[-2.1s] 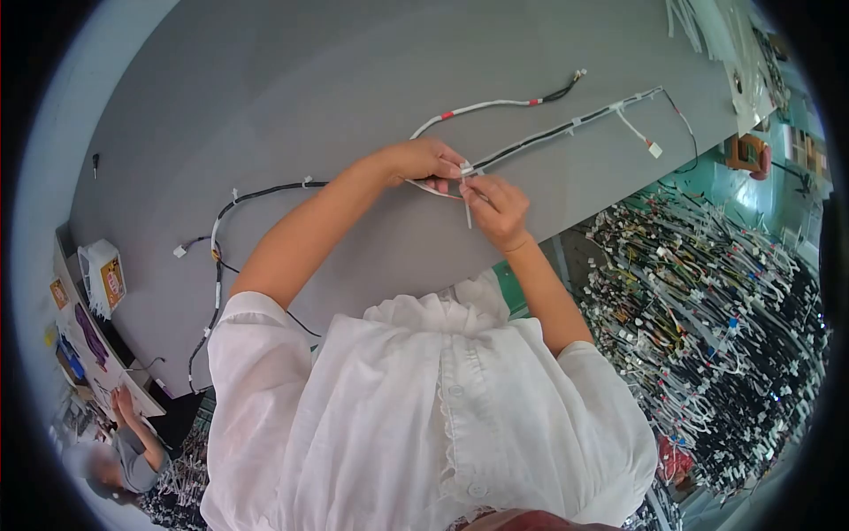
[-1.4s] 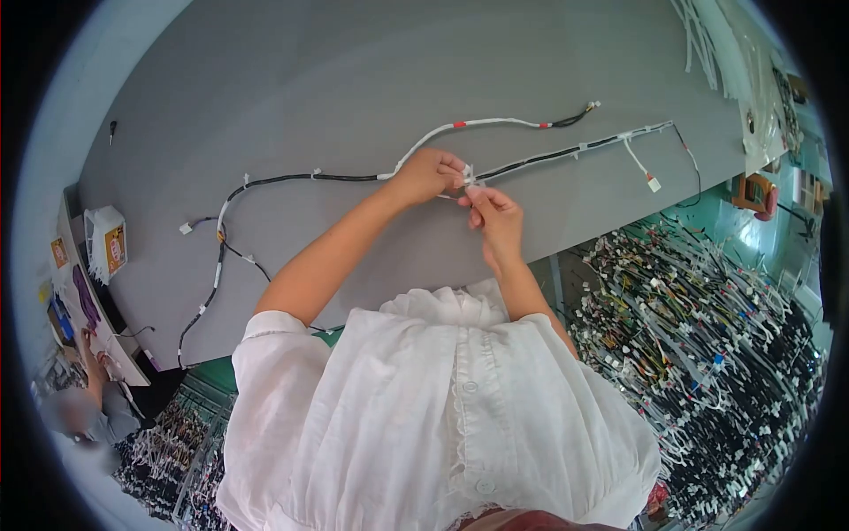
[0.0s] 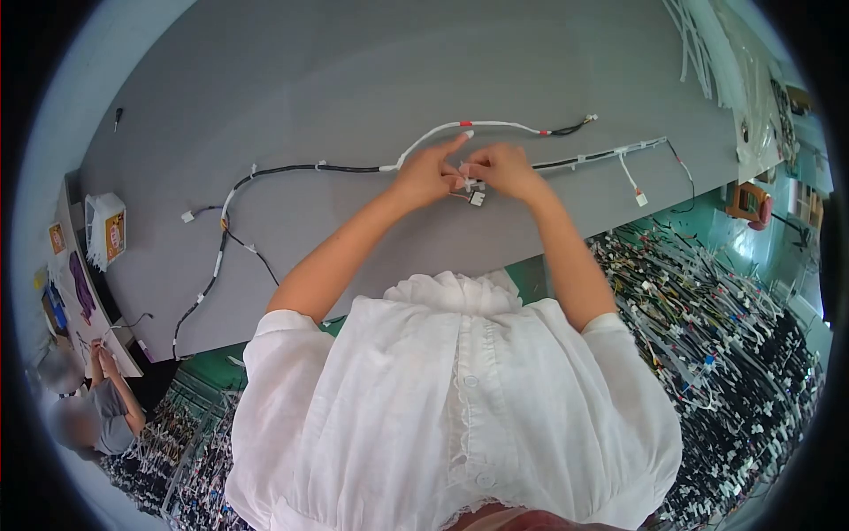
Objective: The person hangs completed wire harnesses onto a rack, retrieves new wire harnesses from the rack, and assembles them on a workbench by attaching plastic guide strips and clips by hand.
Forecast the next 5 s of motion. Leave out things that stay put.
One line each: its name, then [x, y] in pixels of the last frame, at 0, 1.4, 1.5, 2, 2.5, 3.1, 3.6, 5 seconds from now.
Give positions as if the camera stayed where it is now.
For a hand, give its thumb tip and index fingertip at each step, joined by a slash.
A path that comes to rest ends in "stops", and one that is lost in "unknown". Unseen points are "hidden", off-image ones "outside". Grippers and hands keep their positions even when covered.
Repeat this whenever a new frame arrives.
black and white wire harness: [395, 167] [398, 171] [398, 173] [398, 167] [435, 176] [487, 158] [520, 153] [450, 157]
white cable tie: [468, 179] [462, 183] [462, 180] hidden hidden [514, 179] [524, 161] [481, 166]
white cable tie: hidden outside outside outside [579, 231] [640, 182] [647, 176] [630, 155]
left hand: [455, 185]/[461, 139] [454, 189]/[454, 182] [456, 188]/[454, 182] [424, 182]/[418, 170] [536, 186]/[535, 185] [606, 164]/[601, 152] [613, 152]/[610, 159] [609, 154]/[602, 155]
right hand: [468, 171]/[473, 171] [470, 191]/[469, 189] [467, 172]/[466, 170] outside [555, 213]/[550, 204] [617, 185]/[618, 180] [622, 174]/[622, 167] [617, 158]/[617, 165]

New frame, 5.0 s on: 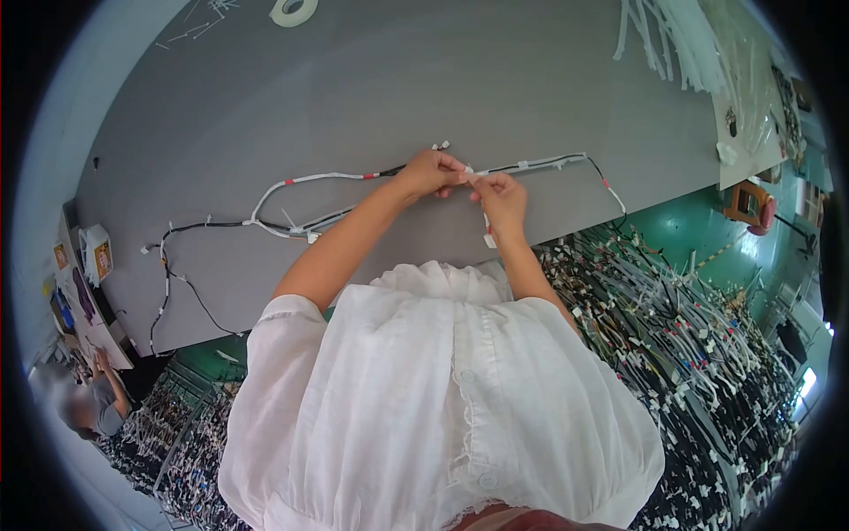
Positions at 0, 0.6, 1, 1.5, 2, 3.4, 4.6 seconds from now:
black and white wire harness: [253, 220] [248, 217] [248, 216] [243, 215] [251, 231] [277, 506] hidden
white cable tie: [472, 178] [464, 169] [469, 172] [460, 196] [461, 186] hidden hidden
left hand: [466, 175]/[462, 176] [466, 178]/[466, 179] [466, 180]/[468, 182] [466, 195]/[460, 192] [471, 190]/[460, 190] [337, 514]/[338, 509] outside
right hand: [475, 179]/[477, 187] [465, 165]/[464, 165] [477, 165]/[477, 164] [467, 178]/[468, 176] [469, 170]/[471, 167] [267, 472]/[269, 471] outside

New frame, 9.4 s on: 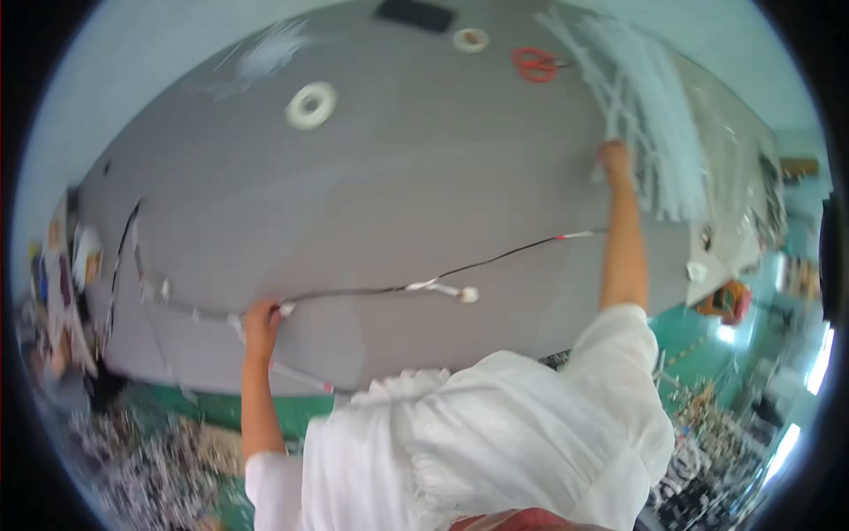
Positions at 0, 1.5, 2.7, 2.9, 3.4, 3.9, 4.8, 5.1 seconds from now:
black and white wire harness: [241, 319] [230, 336] [227, 329] [225, 330] [229, 336] [229, 337] [233, 344] [234, 346]
translucent plastic guide strip: [612, 126] [359, 358] [322, 355] [324, 358] [343, 351] [352, 348] [376, 345] [383, 342]
left hand: [277, 316]/[275, 303] [262, 350]/[256, 332] [258, 326]/[255, 317] [257, 326]/[253, 319] [296, 339]/[294, 336] [295, 338]/[296, 336] [369, 344]/[375, 339] [367, 336]/[377, 334]
right hand: [610, 145]/[611, 143] [333, 332]/[338, 333] [301, 340]/[292, 335] [305, 342]/[295, 336] [325, 341]/[316, 337] [323, 347]/[319, 341] [452, 328]/[443, 324] [435, 345]/[437, 339]

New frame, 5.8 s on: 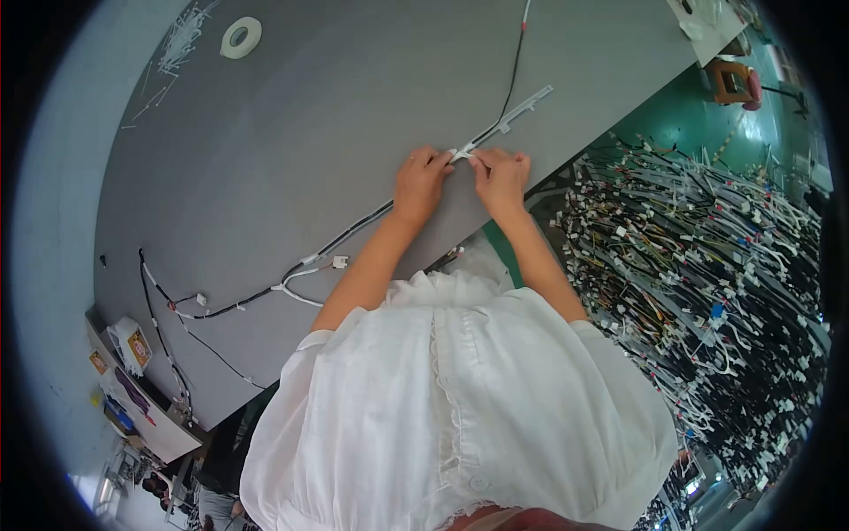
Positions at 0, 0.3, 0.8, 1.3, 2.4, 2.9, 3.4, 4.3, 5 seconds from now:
black and white wire harness: [283, 285] [281, 286] [277, 289] [283, 275] [279, 286] [275, 294] [272, 302] [282, 299] [283, 300]
translucent plastic guide strip: [435, 169] [434, 168] [436, 168] [433, 156] [423, 162] [420, 168] [399, 173] [381, 201] [329, 223]
left hand: [450, 169]/[450, 156] [446, 169]/[449, 157] [437, 175]/[457, 158] [433, 167]/[444, 154] [459, 128]/[456, 118] [472, 130]/[467, 124] [403, 149]/[393, 131] [360, 227]/[358, 220] [304, 272]/[306, 269]
right hand: [473, 159]/[477, 152] [471, 158]/[477, 164] [488, 158]/[489, 151] [536, 70]/[533, 69] [487, 123]/[475, 106] [476, 110]/[482, 102] [421, 147]/[403, 125] [380, 197]/[389, 188] [179, 87]/[184, 83]

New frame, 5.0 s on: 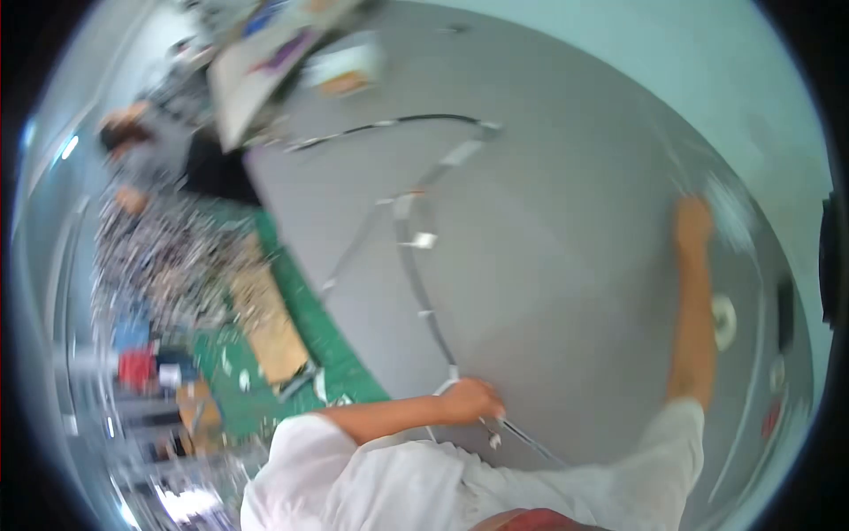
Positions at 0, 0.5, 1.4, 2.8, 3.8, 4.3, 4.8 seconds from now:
white cable tie: hidden [632, 290] [491, 435] [493, 416] [503, 413] [507, 408] [508, 409]
translucent plastic guide strip: [544, 451] [543, 457] [567, 469] [568, 470] [564, 472] [559, 476] [556, 477]
left hand: [491, 413]/[494, 414] [499, 414]/[502, 411] [503, 413]/[512, 413] [501, 407]/[507, 406] [502, 409]/[509, 405] [500, 407]/[505, 405] [495, 407]/[501, 404]
right hand: [684, 204]/[684, 206] [639, 292]/[643, 295] [480, 446]/[475, 453] [493, 418]/[489, 422] [498, 417]/[499, 419] [505, 417]/[507, 419] [518, 405]/[519, 403]

